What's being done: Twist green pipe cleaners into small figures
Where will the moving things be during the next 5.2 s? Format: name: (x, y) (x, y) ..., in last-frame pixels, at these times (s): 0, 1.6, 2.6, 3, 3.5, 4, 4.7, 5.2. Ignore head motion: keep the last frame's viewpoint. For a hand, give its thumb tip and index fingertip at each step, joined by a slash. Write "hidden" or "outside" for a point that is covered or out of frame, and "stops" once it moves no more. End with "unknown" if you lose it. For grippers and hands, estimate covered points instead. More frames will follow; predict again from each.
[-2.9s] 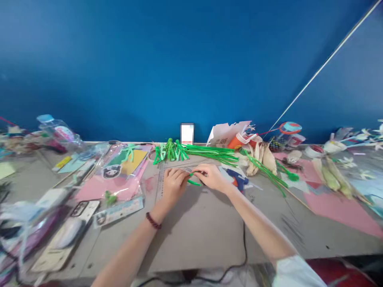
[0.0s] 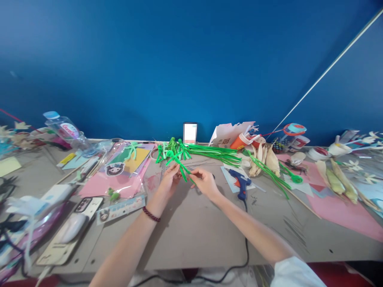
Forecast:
green pipe cleaner figure: (178, 163) (181, 164) (189, 176) (190, 178) (187, 168) (189, 171) (184, 175) (178, 178)
left hand: (180, 166)/(179, 168) (178, 166)/(166, 153) (189, 172)/(190, 173) (187, 173)/(190, 172) (191, 178)/(194, 179) (190, 174)/(191, 175) (184, 171)/(186, 169) (175, 162)/(177, 165)
right hand: (190, 175)/(190, 175) (193, 170)/(193, 171) (192, 172)/(194, 170) (191, 175)/(194, 171) (197, 172)/(200, 170) (193, 174)/(193, 173) (203, 171)/(201, 171) (204, 178)/(204, 177)

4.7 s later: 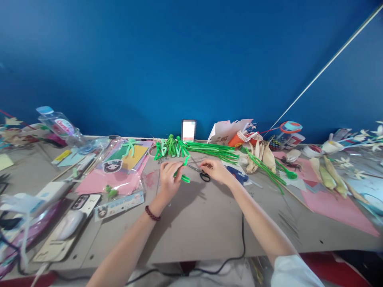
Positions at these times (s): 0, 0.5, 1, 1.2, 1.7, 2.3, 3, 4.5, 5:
green pipe cleaner figure: (183, 171) (177, 174) (189, 177) (187, 173) (189, 174) (190, 181) (195, 192) stops
black-handled scissors: (202, 174) (201, 173) (204, 173) (205, 173) (205, 175) (204, 178) (201, 180) stops
left hand: (183, 167)/(184, 166) (174, 158)/(175, 162) (181, 163)/(180, 165) (180, 163)/(177, 163) (180, 163)/(177, 163) (184, 166)/(183, 167) (194, 173)/(190, 174) (192, 171)/(191, 170) (193, 173)/(192, 169)
right hand: (201, 168)/(200, 168) (203, 175)/(202, 174) unknown

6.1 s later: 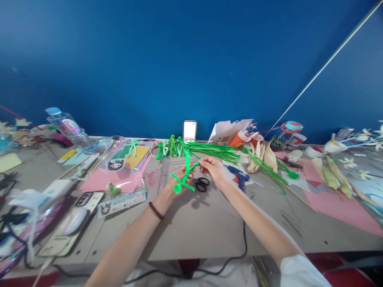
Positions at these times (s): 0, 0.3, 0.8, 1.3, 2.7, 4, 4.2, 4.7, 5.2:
green pipe cleaner figure: (185, 177) (179, 163) (177, 162) (178, 161) (181, 161) (187, 158) (187, 158) (184, 157) (188, 160)
left hand: (192, 171)/(191, 165) (189, 166)/(188, 165) (191, 166)/(190, 169) (192, 168)/(190, 172) (193, 169)/(190, 174) (195, 171)/(192, 174) (195, 172)/(193, 175) (192, 169)/(190, 175) (196, 170)/(195, 171)
right hand: (200, 161)/(200, 164) (197, 165)/(198, 167) (194, 168)/(194, 168) (195, 171)/(194, 170) (197, 172)/(193, 173) (195, 174)/(194, 177) (195, 176)/(195, 178) (197, 170)/(198, 167) (198, 170)/(196, 168)

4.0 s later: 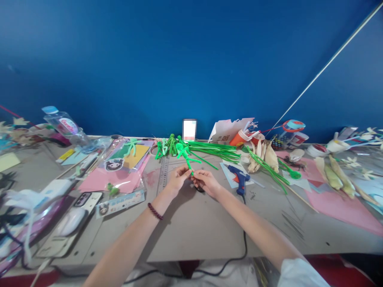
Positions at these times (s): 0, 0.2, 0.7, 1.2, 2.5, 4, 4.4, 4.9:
short green pipe cleaner piece: (206, 162) (206, 162) (206, 162) (206, 162) (197, 157) (201, 163) (212, 167) (228, 172)
left hand: (194, 171)/(191, 173) (194, 172)/(192, 175) (192, 169)/(189, 175) (195, 170)/(194, 171) (187, 166)/(185, 168) (192, 172)/(192, 172) (193, 169)/(189, 172) (190, 167)/(189, 169)
right hand: (194, 174)/(193, 177) (195, 176)/(195, 178) (197, 169)/(198, 167) (197, 169)/(196, 167) (202, 157)/(201, 159) (200, 164)/(200, 165) (201, 164)/(196, 163) (194, 168)/(191, 169)

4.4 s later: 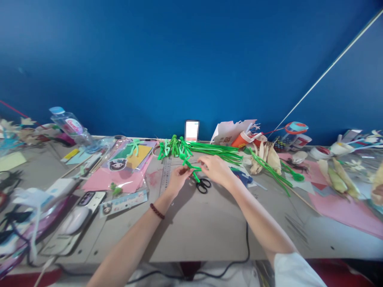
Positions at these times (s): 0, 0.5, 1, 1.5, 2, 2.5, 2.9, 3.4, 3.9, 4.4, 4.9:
short green pipe cleaner piece: (215, 168) (230, 173) (227, 174) (226, 174) hidden hidden hidden hidden hidden (218, 179) (218, 179)
left hand: (195, 170)/(192, 173) (192, 168)/(191, 170) (193, 168)/(188, 168) (192, 168)/(188, 162) (191, 168)/(189, 164) (192, 168)/(189, 163) (188, 165)/(190, 164) stops
right hand: (203, 165)/(198, 164) (196, 169)/(193, 170) (195, 168)/(192, 169) (195, 165)/(190, 164) (195, 164)/(193, 166) (194, 163)/(187, 158) (193, 166)/(187, 160) (193, 168)/(186, 165) (193, 166)/(190, 161) (192, 166)/(188, 162) (194, 168)/(186, 162)

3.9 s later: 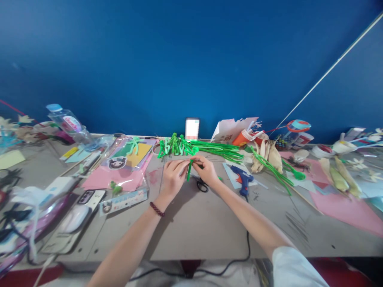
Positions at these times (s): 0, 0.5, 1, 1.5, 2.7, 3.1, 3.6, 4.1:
short green pipe cleaner piece: hidden (219, 178) (219, 178) (218, 167) hidden hidden hidden hidden

